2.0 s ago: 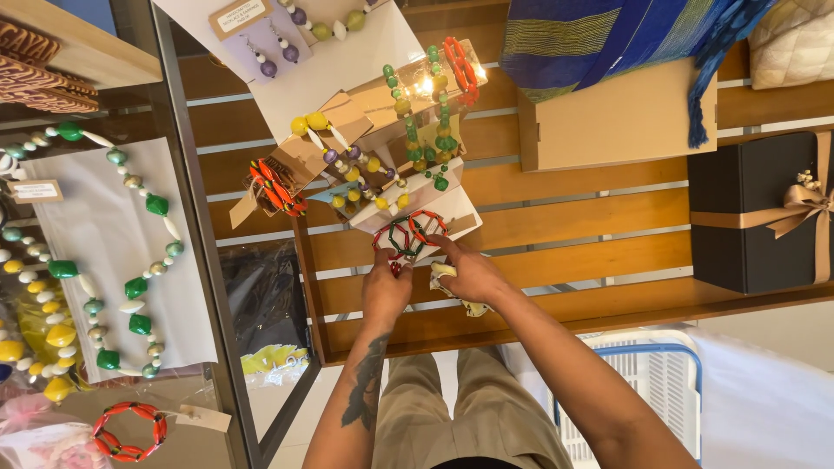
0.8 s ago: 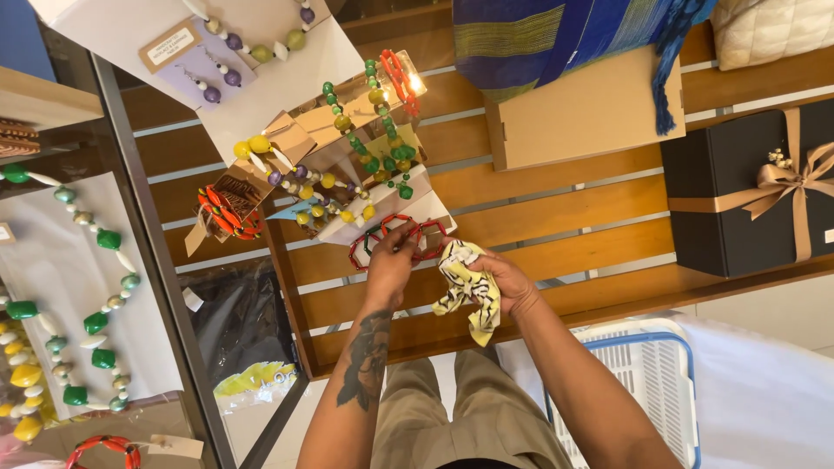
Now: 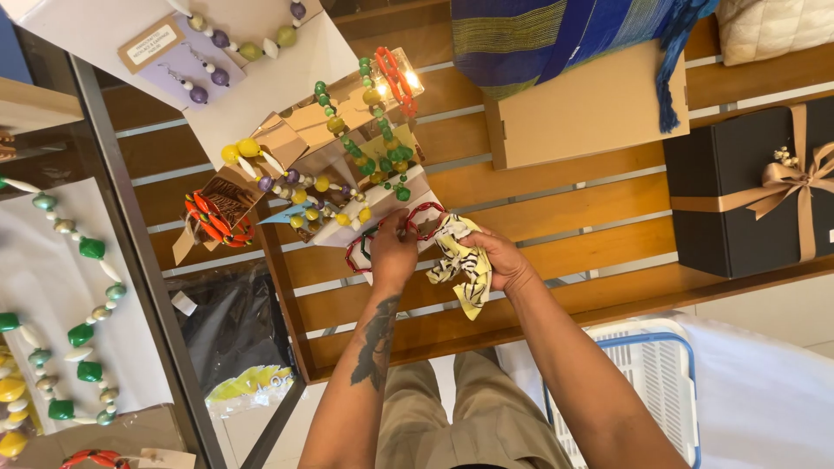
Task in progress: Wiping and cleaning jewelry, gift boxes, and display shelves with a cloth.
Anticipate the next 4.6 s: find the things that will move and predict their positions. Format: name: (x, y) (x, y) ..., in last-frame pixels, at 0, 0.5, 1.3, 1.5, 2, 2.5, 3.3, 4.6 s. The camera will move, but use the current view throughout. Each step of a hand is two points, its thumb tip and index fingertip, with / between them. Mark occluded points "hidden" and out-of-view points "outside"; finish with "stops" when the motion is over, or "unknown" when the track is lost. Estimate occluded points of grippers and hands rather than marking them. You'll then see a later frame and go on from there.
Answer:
yellow patterned cloth: (461, 261) (457, 265) (473, 290) (474, 293) (456, 297) (324, 414) outside outside
orange bead bracelet: (94, 461) (94, 461) (94, 461) (94, 461) (94, 461) (94, 461) (215, 397) (322, 331)
bunch of red and green bracelets: (396, 234) (395, 235) (390, 236) (388, 235) (377, 243) stops
left hand: (413, 226)/(405, 212) (399, 230)/(392, 212) (405, 237)/(400, 215) (416, 238)/(408, 226) (437, 286)/(432, 267) (279, 444)/(262, 414) outside outside/(212, 398)
right hand: (463, 241)/(445, 230) (456, 245)/(442, 239) (477, 269)/(457, 247) (477, 271)/(457, 252) (458, 283)/(444, 277) (331, 380)/(310, 348) outside/(190, 466) outside/(308, 452)

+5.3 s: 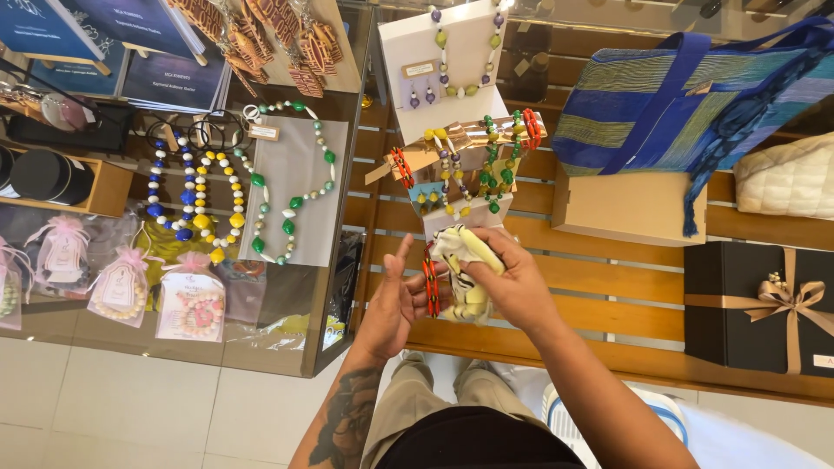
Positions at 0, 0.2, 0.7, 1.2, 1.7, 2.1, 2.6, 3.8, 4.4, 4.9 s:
yellow patterned cloth: (464, 267) (445, 267) (460, 332) (493, 330) (514, 290) (510, 269) (505, 267) (490, 292) (518, 282) (501, 289)
orange bead bracelet: (430, 287) (443, 299) (413, 272) (467, 268) (494, 251) (497, 234) stops
left hand: (389, 260)/(412, 242) (387, 254)/(418, 233) (434, 270)/(413, 235) (475, 263)/(469, 250) (493, 247)/(492, 241) (493, 229)/(486, 226) (491, 226)/(483, 223) (481, 277)/(475, 271) (477, 295)/(474, 288) (488, 297)/(479, 279)
right hand: (464, 265)/(460, 239) (451, 284)/(439, 253) (450, 320)/(441, 313) (494, 304)/(479, 278) (521, 270)/(510, 250) (514, 251)/(510, 233) (509, 249)/(504, 235) (504, 282)/(498, 274) (521, 299)/(529, 274) (516, 310)/(518, 286)

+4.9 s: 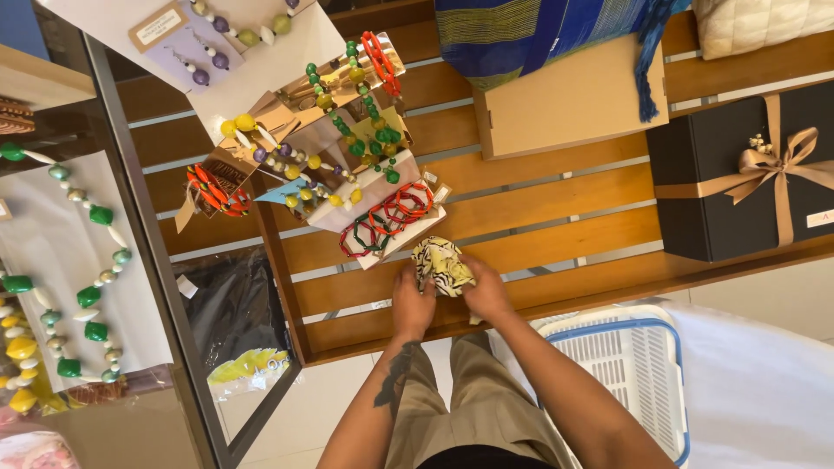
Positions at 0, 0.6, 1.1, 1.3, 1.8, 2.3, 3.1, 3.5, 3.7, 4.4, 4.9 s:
yellow patterned cloth: (443, 266) (493, 239) (480, 247) (491, 259) (484, 264) (455, 280) (415, 282) (444, 277) (389, 297) (416, 297) (501, 263)
left hand: (431, 283)/(414, 264) (466, 245)/(467, 232) (468, 262)/(454, 230) (476, 268)/(472, 238) (460, 284)/(457, 269) (430, 319)/(434, 294) (410, 323)/(402, 294) (439, 322)/(432, 292) (384, 339)/(372, 314) (410, 335)/(406, 315) (489, 304)/(491, 275)
right hand: (468, 284)/(460, 255) (517, 244)/(503, 221) (500, 246)/(494, 237) (480, 265)/(471, 255) (513, 284)/(497, 267) (454, 302)/(454, 273) (423, 320)/(414, 290) (449, 317)/(439, 288) (395, 335)/(378, 311) (424, 336)/(412, 318) (506, 301)/(495, 276)

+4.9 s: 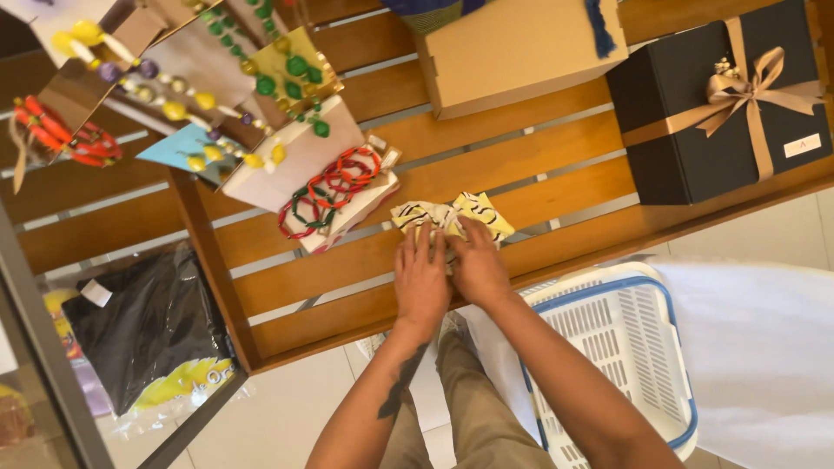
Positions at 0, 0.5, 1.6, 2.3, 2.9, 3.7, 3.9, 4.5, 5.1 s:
yellow patterned cloth: (451, 218) (501, 202) (465, 161) (552, 123) (525, 184) (509, 228) (514, 234) (370, 270) (282, 289)
left hand: (442, 264)/(440, 232) (473, 245)/(467, 207) (462, 215)/(447, 172) (534, 167)/(529, 128) (503, 228)/(510, 195) (494, 272)/(498, 237) (500, 275)/(506, 245) (355, 314)/(366, 286) (306, 320)/(280, 292)
right hand: (460, 260)/(447, 235) (483, 235)/(478, 200) (457, 194)/(456, 163) (541, 152)/(549, 121) (513, 214)/(532, 185) (509, 255)/(513, 228) (507, 269)/(517, 240) (383, 300)/(374, 274) (291, 338)/(276, 297)

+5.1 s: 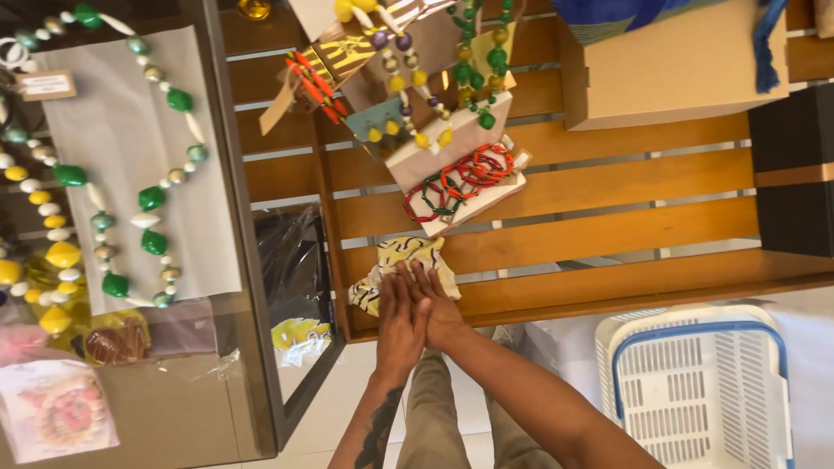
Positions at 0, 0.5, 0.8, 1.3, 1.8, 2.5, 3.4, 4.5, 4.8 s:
yellow patterned cloth: (404, 268) (375, 260) (368, 233) (365, 249) (445, 264) (430, 280) (547, 251) (585, 182) (611, 160)
left hand: (430, 302)/(404, 270) (391, 294)/(356, 270) (377, 254)/(343, 229) (377, 277)/(336, 258) (476, 292)/(430, 271) (414, 314)/(412, 306) (531, 285)/(532, 274) (552, 241)/(570, 196) (575, 218)/(591, 171)
right hand: (399, 317)/(393, 275) (363, 318)/(352, 271) (357, 277)/(344, 231) (356, 304)/(338, 260) (441, 304)/(432, 267) (435, 306)/(423, 294) (557, 277)/(548, 266) (560, 228)/(563, 188) (585, 202)/(592, 164)

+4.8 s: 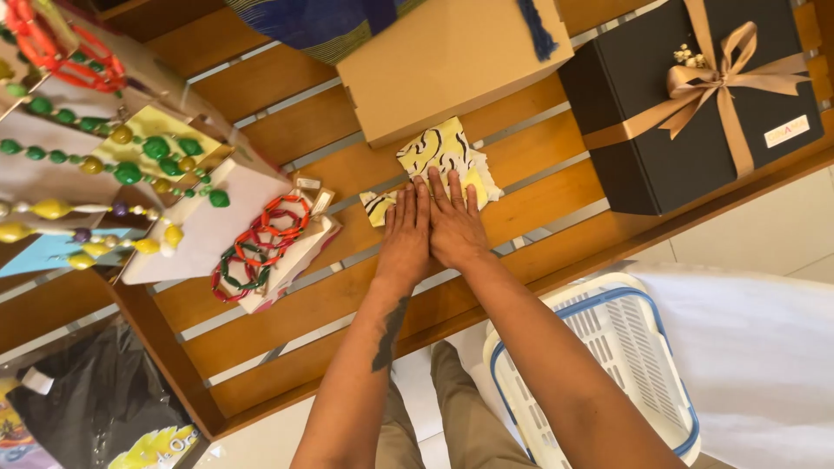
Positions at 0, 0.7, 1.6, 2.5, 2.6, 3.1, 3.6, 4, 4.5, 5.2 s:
yellow patterned cloth: (435, 169) (446, 191) (323, 303) (447, 218) (450, 206) (493, 182) (522, 209) (444, 266) (424, 284) (488, 181)
left hand: (422, 235)/(419, 186) (430, 251)/(425, 213) (329, 365)/(298, 329) (435, 269)/(428, 229) (439, 257)/(431, 217) (480, 225)/(467, 190) (495, 260)/(496, 221) (423, 323)/(421, 283) (410, 332)/(399, 298) (484, 226)/(473, 192)
right hand: (423, 220)/(418, 178) (436, 240)/(433, 200) (319, 351)/(305, 315) (442, 256)/(439, 218) (449, 242)/(442, 204) (483, 210)/(486, 173) (504, 245)/(521, 208) (428, 306)/(438, 264) (414, 331)/(421, 292) (531, 200)/(529, 165)

